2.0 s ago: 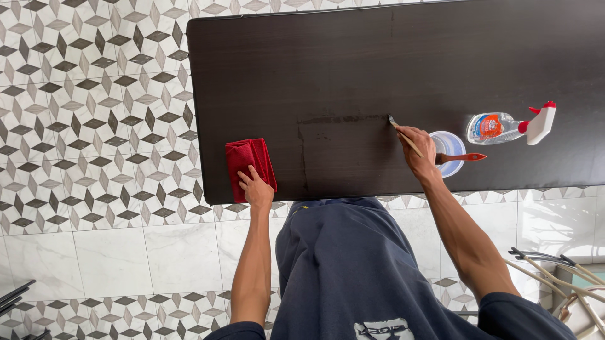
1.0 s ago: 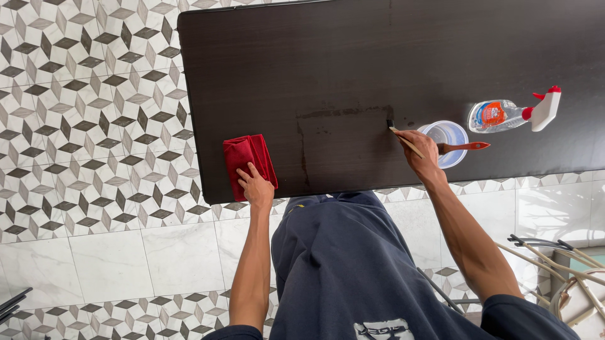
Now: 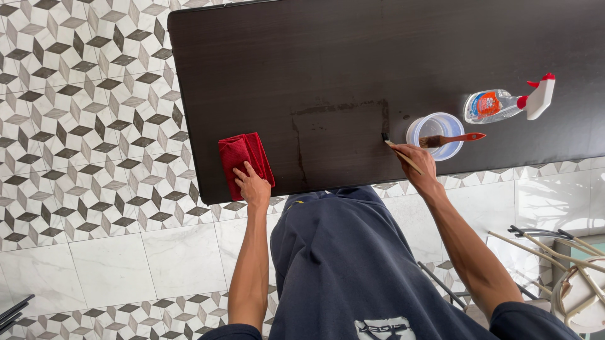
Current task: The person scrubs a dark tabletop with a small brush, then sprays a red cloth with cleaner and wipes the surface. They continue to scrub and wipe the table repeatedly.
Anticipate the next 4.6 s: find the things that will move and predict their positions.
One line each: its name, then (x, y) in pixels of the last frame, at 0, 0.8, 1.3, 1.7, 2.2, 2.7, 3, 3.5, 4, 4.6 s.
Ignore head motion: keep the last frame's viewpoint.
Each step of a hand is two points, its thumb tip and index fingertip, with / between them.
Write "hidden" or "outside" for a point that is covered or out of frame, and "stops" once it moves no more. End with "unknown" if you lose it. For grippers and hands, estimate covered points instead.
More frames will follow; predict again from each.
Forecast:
thin wooden-handled brush: (403, 155) (402, 167) (402, 175) (402, 180) (404, 187) (405, 193) (405, 194) (409, 191) (365, 176) (333, 179)
right hand: (396, 152)/(394, 146) (397, 165)/(393, 159) (397, 173)/(393, 167) (397, 178)/(393, 171) (399, 185)/(395, 178) (400, 190)/(396, 184) (399, 192)/(395, 187) (398, 190)/(396, 183) (348, 181)/(345, 175) (319, 186)/(315, 180)

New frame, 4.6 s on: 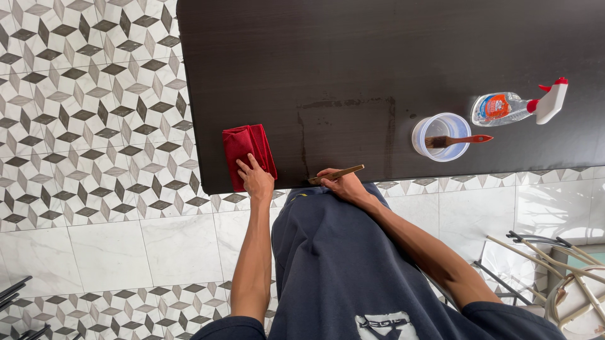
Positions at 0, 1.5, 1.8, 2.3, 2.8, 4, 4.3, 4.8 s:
thin wooden-handled brush: (337, 174) (358, 180) (363, 181) (370, 181) (378, 182) (399, 182) (408, 181) (420, 178)
right hand: (323, 180)/(319, 174) (346, 183)/(342, 178) (351, 184)/(347, 179) (358, 185)/(355, 179) (368, 185)/(364, 179) (389, 183)/(387, 178) (396, 181)/(395, 176) (408, 179)/(407, 174)

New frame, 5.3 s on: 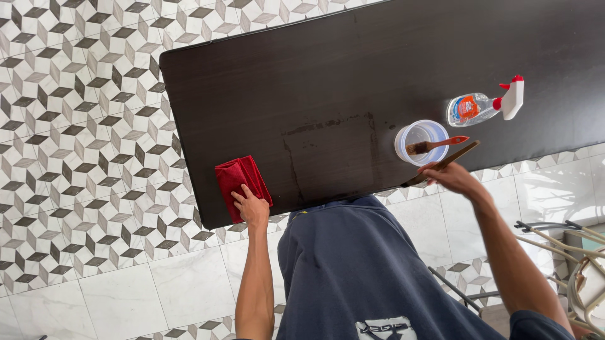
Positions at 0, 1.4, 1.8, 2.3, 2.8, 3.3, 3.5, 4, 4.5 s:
thin wooden-handled brush: (441, 164) (455, 129) stops
red-handled paintbrush: (437, 144) (438, 152) (439, 160) (434, 160) (428, 159) (428, 156) (429, 149) stops
right hand: (424, 172)/(421, 171) (436, 154)/(434, 148) (441, 160)/(444, 161) (447, 151)/(445, 151) (423, 163)/(421, 157) (422, 156)/(421, 152) (429, 151)/(427, 146) (423, 148)/(420, 144) (421, 146)/(421, 141)

